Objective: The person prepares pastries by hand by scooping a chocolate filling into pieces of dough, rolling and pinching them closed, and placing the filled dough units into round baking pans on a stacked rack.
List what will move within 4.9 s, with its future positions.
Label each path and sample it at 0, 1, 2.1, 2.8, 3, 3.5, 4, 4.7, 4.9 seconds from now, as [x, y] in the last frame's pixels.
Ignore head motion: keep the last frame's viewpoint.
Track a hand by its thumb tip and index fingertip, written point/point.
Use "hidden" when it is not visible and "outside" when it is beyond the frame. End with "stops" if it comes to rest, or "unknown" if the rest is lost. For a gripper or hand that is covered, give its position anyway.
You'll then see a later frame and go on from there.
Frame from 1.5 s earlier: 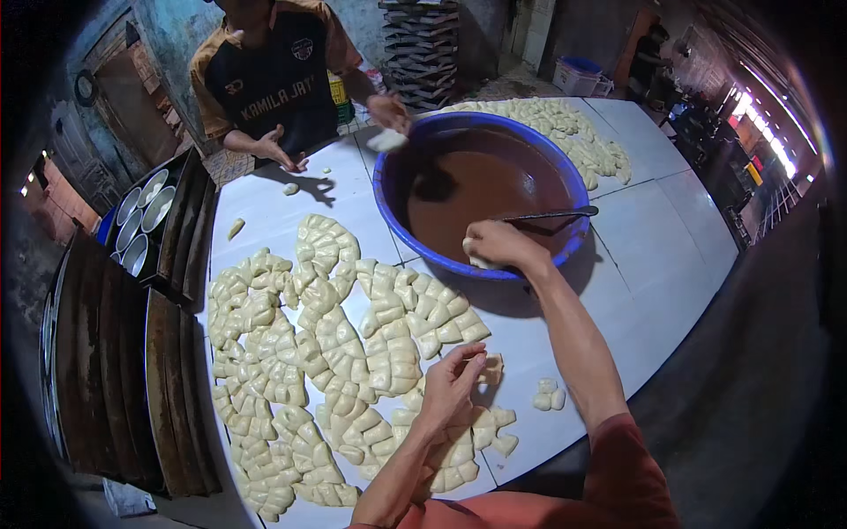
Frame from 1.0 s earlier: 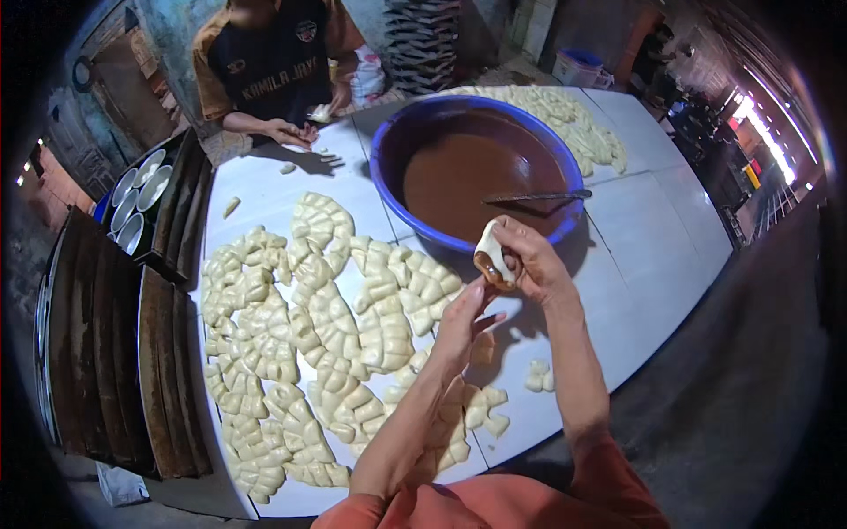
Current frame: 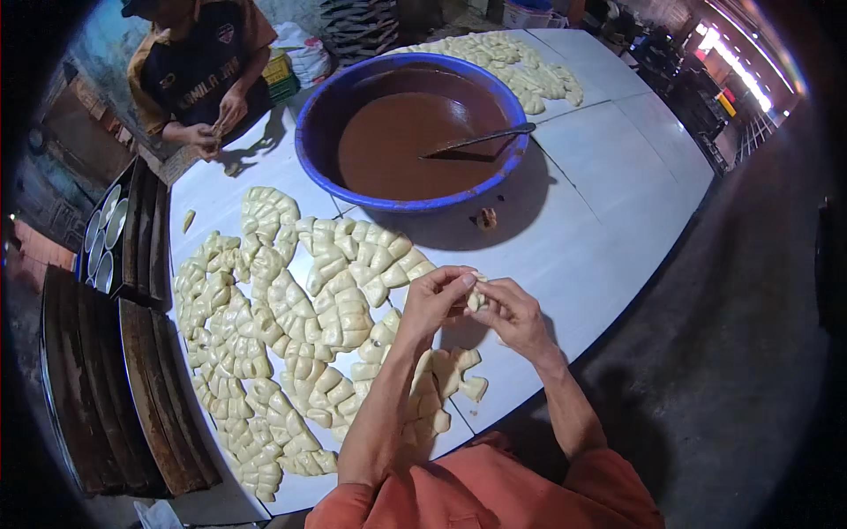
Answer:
pale dough piece: [475, 295] [493, 329] hidden hidden hidden [492, 328] [492, 328] hidden hidden
pale dough piece: hidden hidden [505, 347] [468, 311] [448, 312] [420, 180] [431, 179] [463, 276] [459, 275]
left hand: [471, 277]/[474, 276] [473, 315]/[467, 304] [488, 375]/[477, 344] [470, 311]/[443, 265] [468, 320]/[453, 268] [419, 292]/[418, 277] [433, 257]/[439, 247] [446, 278]/[450, 271] [456, 276]/[453, 264]
right hand: [478, 313]/[477, 290] [494, 322]/[492, 316] [503, 345]/[499, 324] [464, 320]/[469, 299] [461, 308]/[457, 287] [417, 180]/[425, 179] [421, 156]/[421, 163] [465, 291]/[469, 263] [466, 281]/[465, 270]

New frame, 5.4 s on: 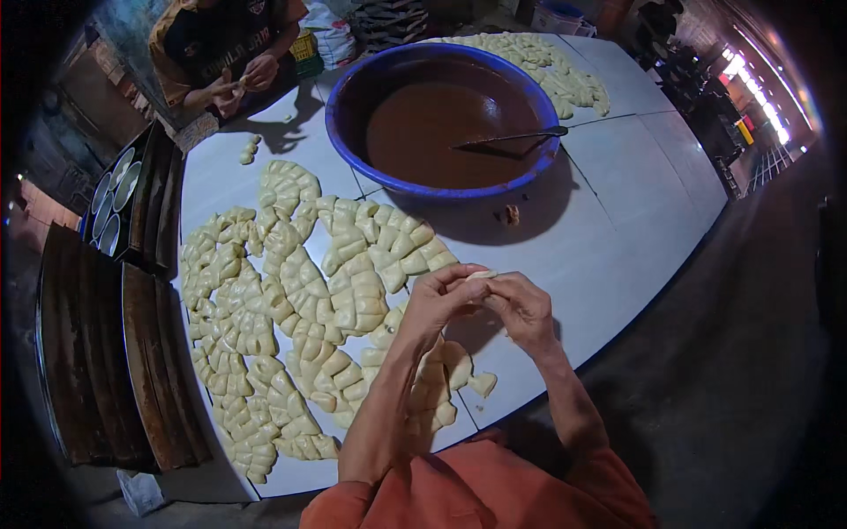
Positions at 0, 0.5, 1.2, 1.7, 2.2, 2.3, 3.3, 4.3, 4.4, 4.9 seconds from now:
pale dough piece: [480, 278] [491, 292] [532, 297] [517, 303] [519, 304] [519, 304] [519, 304] [519, 304] [519, 304] hidden
pale dough piece: [483, 384] [483, 384] [483, 384] [483, 384] [490, 380] [544, 363] [457, 291] [473, 206] [479, 236] [473, 260]
left hand: [481, 280]/[482, 272] [490, 285]/[495, 288] [499, 316]/[492, 301] [491, 325]/[487, 302] [466, 378]/[475, 359] [466, 381]/[471, 360] [493, 302]/[461, 255] [454, 228]/[470, 220] [458, 240]/[480, 241] [469, 263]/[466, 251]
right hand: [487, 299]/[483, 281] [499, 283]/[504, 280] [546, 300]/[541, 292] [528, 300]/[523, 290] [490, 389]/[487, 374] [531, 364]/[525, 358] [473, 263]/[467, 258] [481, 174]/[476, 176] [494, 206]/[488, 203] [477, 277]/[478, 263]

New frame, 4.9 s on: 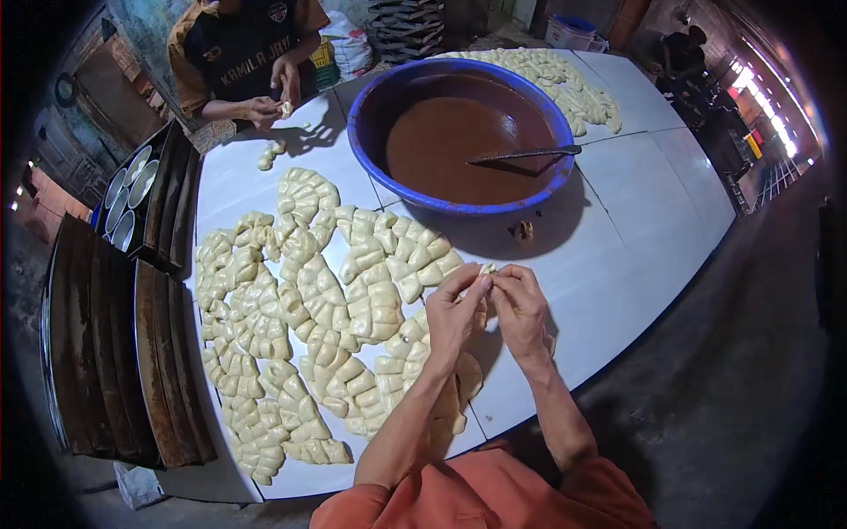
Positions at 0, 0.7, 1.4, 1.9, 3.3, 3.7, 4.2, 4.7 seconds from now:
pale dough piece: [487, 274] [502, 306] [544, 327] hidden hidden hidden hidden hidden
cluster of filled dough buns: hidden hidden [530, 335] [537, 336] [576, 338] [566, 323] [391, 313] hidden
left hand: [483, 276]/[480, 265] [496, 297]/[502, 293] [508, 350]/[511, 302] [509, 349]/[530, 303] [531, 371]/[524, 324] [462, 264]/[447, 211] [299, 392]/[286, 395] [266, 461]/[242, 444]
right hand: [490, 291]/[492, 277] [501, 302]/[514, 290] [556, 327]/[555, 322] [542, 337]/[557, 315] [593, 316]/[574, 317] [581, 297]/[563, 295] [395, 262]/[375, 273] unknown

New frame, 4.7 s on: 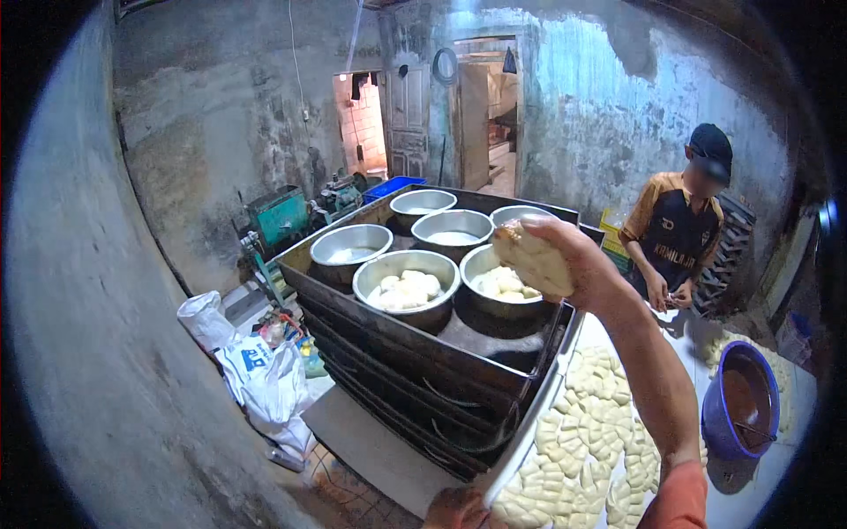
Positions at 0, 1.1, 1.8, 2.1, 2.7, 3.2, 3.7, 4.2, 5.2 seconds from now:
cluster of filled dough buns: [532, 259] [446, 248] hidden hidden hidden hidden hidden hidden hidden
pale dough piece: hidden hidden hidden outside outside outside [709, 510] [744, 435] [720, 468]
left hand: [486, 512]/[482, 487] [472, 466]/[467, 452] [474, 528]/[480, 508] outside/[498, 512] outside outside [706, 516]/[713, 494] [703, 490]/[700, 475] [710, 465]/[710, 470]
right hand: [532, 224]/[507, 233] [442, 251]/[428, 237] [693, 465]/[700, 458] outside outside outside [703, 513]/[706, 508] [746, 428]/[744, 428] [731, 464]/[728, 463]

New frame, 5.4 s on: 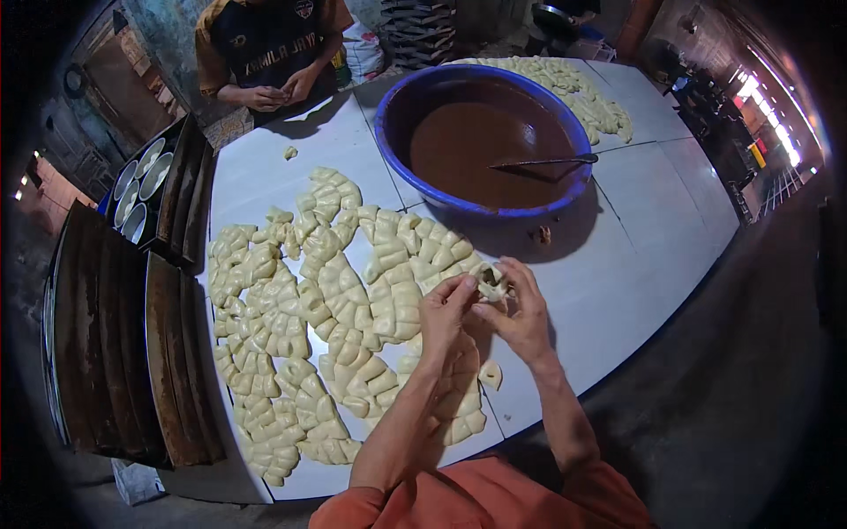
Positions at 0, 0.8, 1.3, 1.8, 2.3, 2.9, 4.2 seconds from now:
pale dough piece: [492, 286] [506, 311] [518, 353] [527, 386] stops
pale dough piece: hidden hidden [495, 312] [495, 312] [570, 295] [525, 315] [484, 192]
left hand: [469, 280]/[472, 278] [496, 307]/[500, 298] [512, 343]/[514, 348] [485, 331]/[478, 320] [486, 318]/[485, 312] [518, 319]/[516, 314] [477, 303]/[477, 294]
right hand: [486, 299]/[499, 267] [507, 313]/[511, 302] [520, 356]/[526, 347] [511, 327]/[516, 313] [566, 284]/[568, 283] [526, 314]/[525, 294] [476, 191]/[474, 197]

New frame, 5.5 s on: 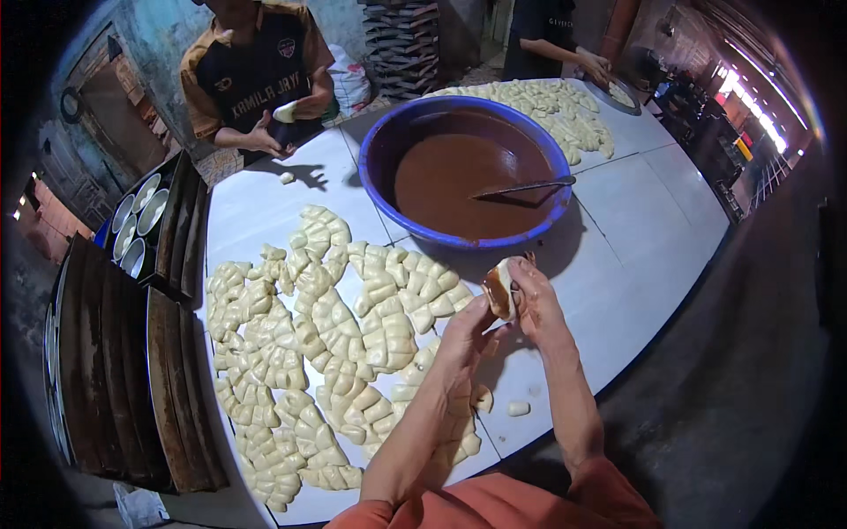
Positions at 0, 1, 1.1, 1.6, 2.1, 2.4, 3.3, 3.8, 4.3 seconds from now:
pale dough piece: [500, 290] [481, 337] [486, 331] [497, 353] [517, 389] [518, 403] hidden hidden [519, 392]
pale dough piece: [482, 398] [482, 398] [482, 398] [482, 398] [482, 398] [482, 398] [497, 373] [491, 357] [481, 224]
left hand: [484, 297]/[498, 291] [483, 321]/[482, 317] [487, 329]/[485, 320] [507, 359]/[507, 345] [498, 368]/[494, 363] [452, 382]/[446, 369] [493, 380]/[491, 367] [487, 350]/[466, 310] [481, 334]/[474, 314]
right hand: [514, 261]/[505, 265] [484, 349]/[483, 329] [487, 348]/[489, 329] [508, 342]/[517, 344] [525, 396]/[523, 384] [515, 408]/[518, 383] [505, 369]/[502, 359] [486, 360]/[488, 341] [482, 206]/[479, 207]

